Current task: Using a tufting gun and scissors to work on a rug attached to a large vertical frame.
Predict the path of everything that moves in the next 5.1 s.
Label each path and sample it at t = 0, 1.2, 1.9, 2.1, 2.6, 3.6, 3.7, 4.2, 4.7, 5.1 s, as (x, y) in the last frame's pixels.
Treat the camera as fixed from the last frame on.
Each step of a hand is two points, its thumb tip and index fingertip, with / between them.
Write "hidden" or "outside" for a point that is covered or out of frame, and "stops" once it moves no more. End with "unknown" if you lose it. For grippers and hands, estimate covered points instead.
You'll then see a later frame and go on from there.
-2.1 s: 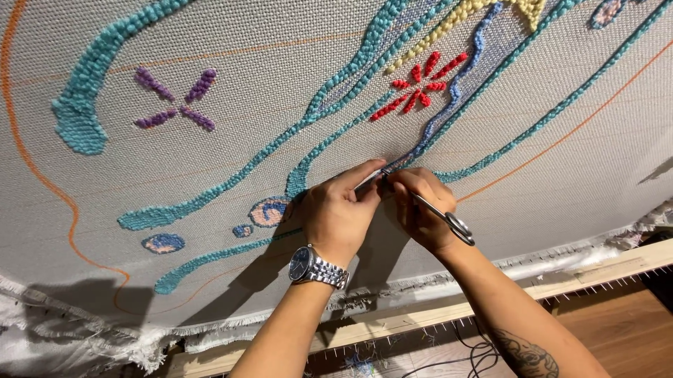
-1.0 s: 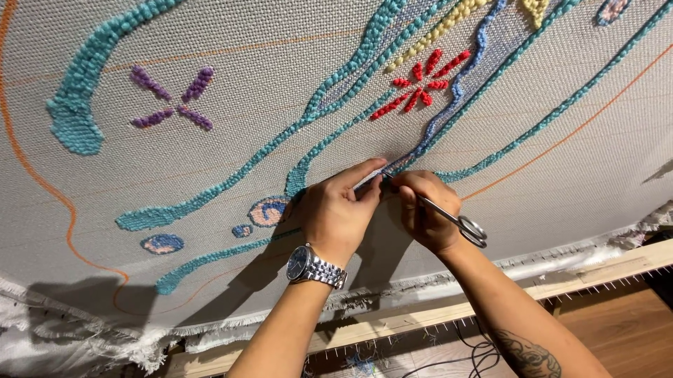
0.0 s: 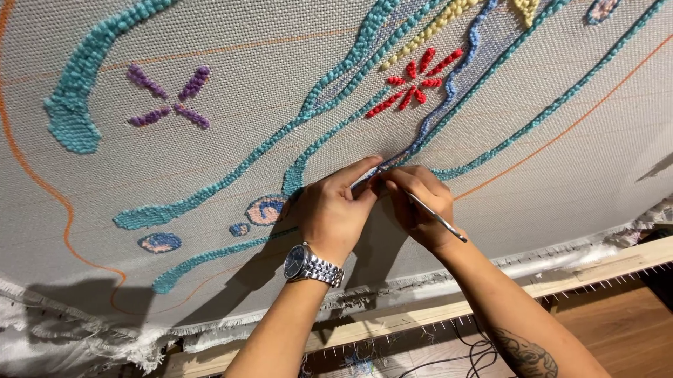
small metal scissors: (429, 209) (436, 315) (440, 314) (426, 284) (430, 272) (464, 270) (458, 270) (436, 257) (385, 242) (375, 244)
left hand: (376, 184)/(381, 160) (350, 287)/(349, 268) (338, 241)/(333, 236) (345, 223)/(337, 220) (340, 227)/(338, 229) (337, 237)/(322, 206) (328, 235)/(312, 208) (331, 237)/(330, 212) (321, 220)/(326, 195) (315, 216)/(323, 195)
right hand: (388, 180)/(386, 177) (430, 300)/(426, 296) (427, 313)/(426, 311) (427, 295)/(421, 299) (430, 284)/(422, 291) (439, 270)/(428, 284) (434, 271)/(422, 281) (400, 257)/(395, 254) (349, 228)/(344, 218) (332, 221)/(329, 212)

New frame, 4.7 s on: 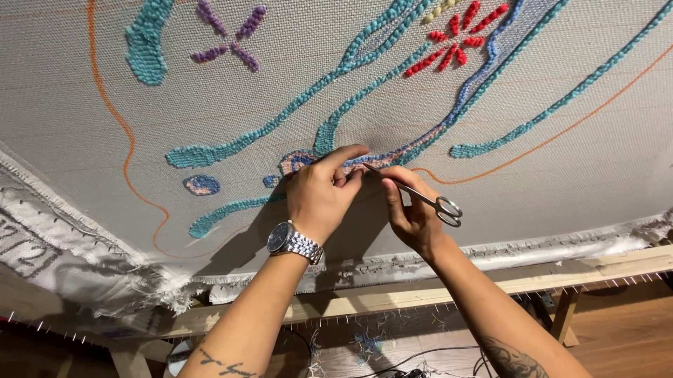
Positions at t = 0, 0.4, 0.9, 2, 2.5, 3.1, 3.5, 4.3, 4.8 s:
small metal scissors: (416, 195) (407, 196) (406, 195) (408, 195) (412, 197) (410, 200) (404, 197) stops
right hand: (384, 182)/(381, 172) (370, 174)/(368, 165) (376, 176)/(372, 166) (378, 176)/(375, 167) (385, 178)/(382, 168) (380, 180)/(377, 173) (371, 173)/(368, 166) (368, 174)/(363, 168) (367, 172)/(361, 166)

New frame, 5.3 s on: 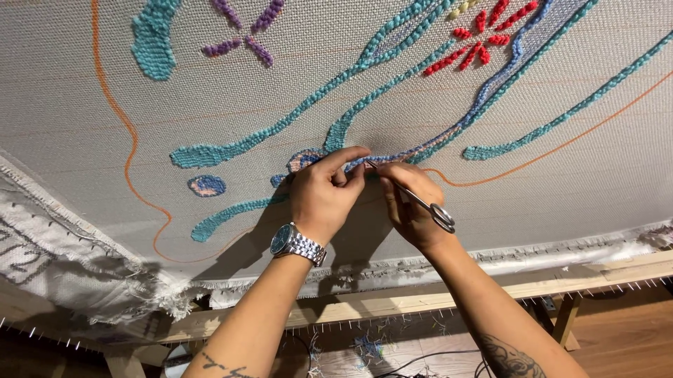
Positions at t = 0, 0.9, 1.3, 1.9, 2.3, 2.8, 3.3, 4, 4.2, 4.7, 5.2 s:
right hand: (383, 176)/(379, 169) (377, 174)/(372, 166) (381, 180)/(377, 172) (379, 176)/(376, 167) (372, 183)/(366, 175) (373, 183)/(368, 173) (370, 180)/(366, 172) (369, 180)/(366, 170) (373, 182)/(369, 172) (372, 178)/(368, 169) (369, 177)/(365, 167)

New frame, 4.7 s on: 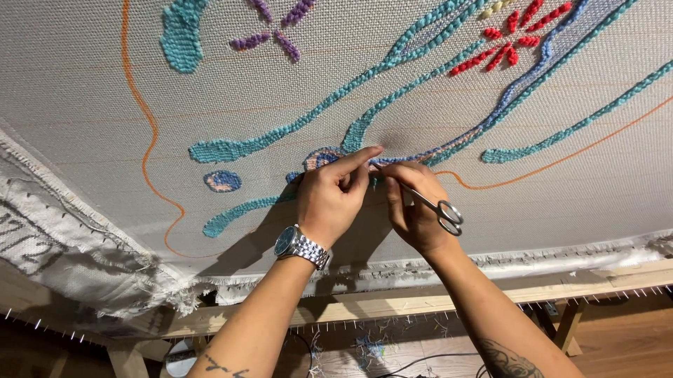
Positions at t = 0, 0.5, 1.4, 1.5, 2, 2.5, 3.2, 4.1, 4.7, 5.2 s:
small metal scissors: (421, 198) (419, 197) (422, 197) (418, 198) (420, 197) (423, 199) (423, 198) (474, 270) (478, 258) (488, 271)
silver and blue tufting gun: hidden hidden hidden hidden hidden hidden hidden (390, 360) (390, 360) (408, 354)
left hand: (363, 166)/(380, 145) (363, 166)/(380, 147) (367, 170)/(379, 148) (368, 170)/(379, 147) (371, 173)/(380, 147) (371, 170)/(381, 145) (373, 167)/(383, 141) (418, 248)/(417, 234) (418, 363)/(393, 322) (409, 362)/(398, 358)
right hand: (387, 177)/(383, 168) (383, 176)/(380, 166) (387, 174)/(383, 166) (382, 174)/(380, 166) (383, 172)/(382, 164) (387, 173)/(384, 164) (387, 170)/(384, 164) (492, 276)/(494, 270) (516, 264)/(514, 250) (550, 321)/(549, 310)

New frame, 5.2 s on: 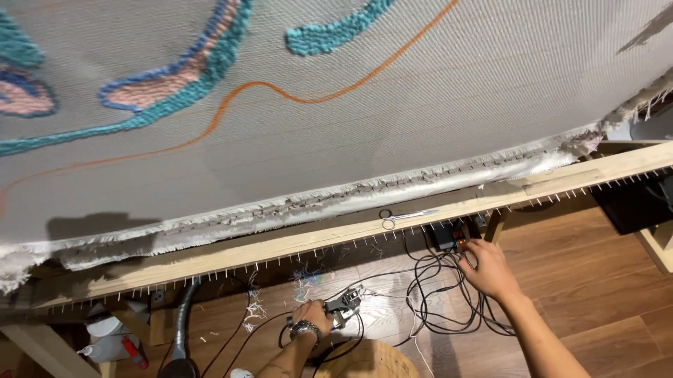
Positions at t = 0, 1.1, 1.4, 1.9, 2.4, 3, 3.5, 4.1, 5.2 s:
silver and blue tufting gun: (336, 306) (486, 336) (504, 322) (550, 328) (594, 343) (606, 320) (615, 332) (610, 296) (534, 312)
left hand: (328, 316)/(319, 313) (351, 369)/outside outside/(386, 360) outside outside outside outside outside outside
right hand: (462, 262)/(463, 250) outside outside outside outside outside outside outside outside

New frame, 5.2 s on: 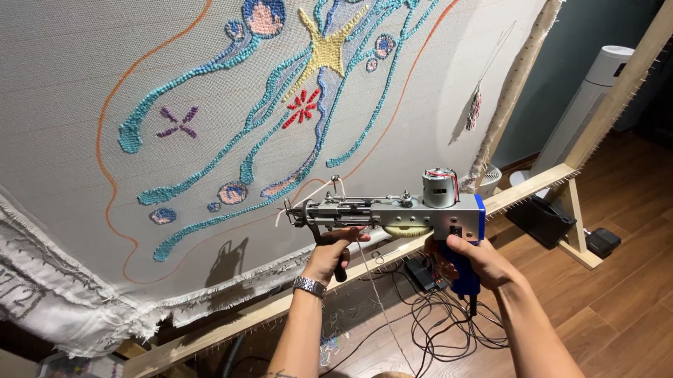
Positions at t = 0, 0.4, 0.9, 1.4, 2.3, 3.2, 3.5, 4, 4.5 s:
silver and blue tufting gun: (404, 218) (411, 216) (424, 213) (433, 205) (421, 189) (378, 187) (364, 194) (366, 189) (366, 188)
left hand: (355, 233)/(361, 230) (358, 236)/(364, 232) (367, 242)/(368, 241) (369, 222)/(373, 212) (367, 196)/(367, 193) (344, 181)/(340, 183) (319, 172)/(296, 183) (307, 167)/(285, 172) (313, 163)/(291, 175)
right hand: (447, 243)/(444, 243) (454, 239)/(449, 238) (469, 234)/(456, 244) (462, 246)/(467, 246) (435, 236)/(438, 234) (384, 236)/(398, 224) (359, 240)/(360, 241) (348, 226)/(342, 216) (352, 227)/(347, 220)

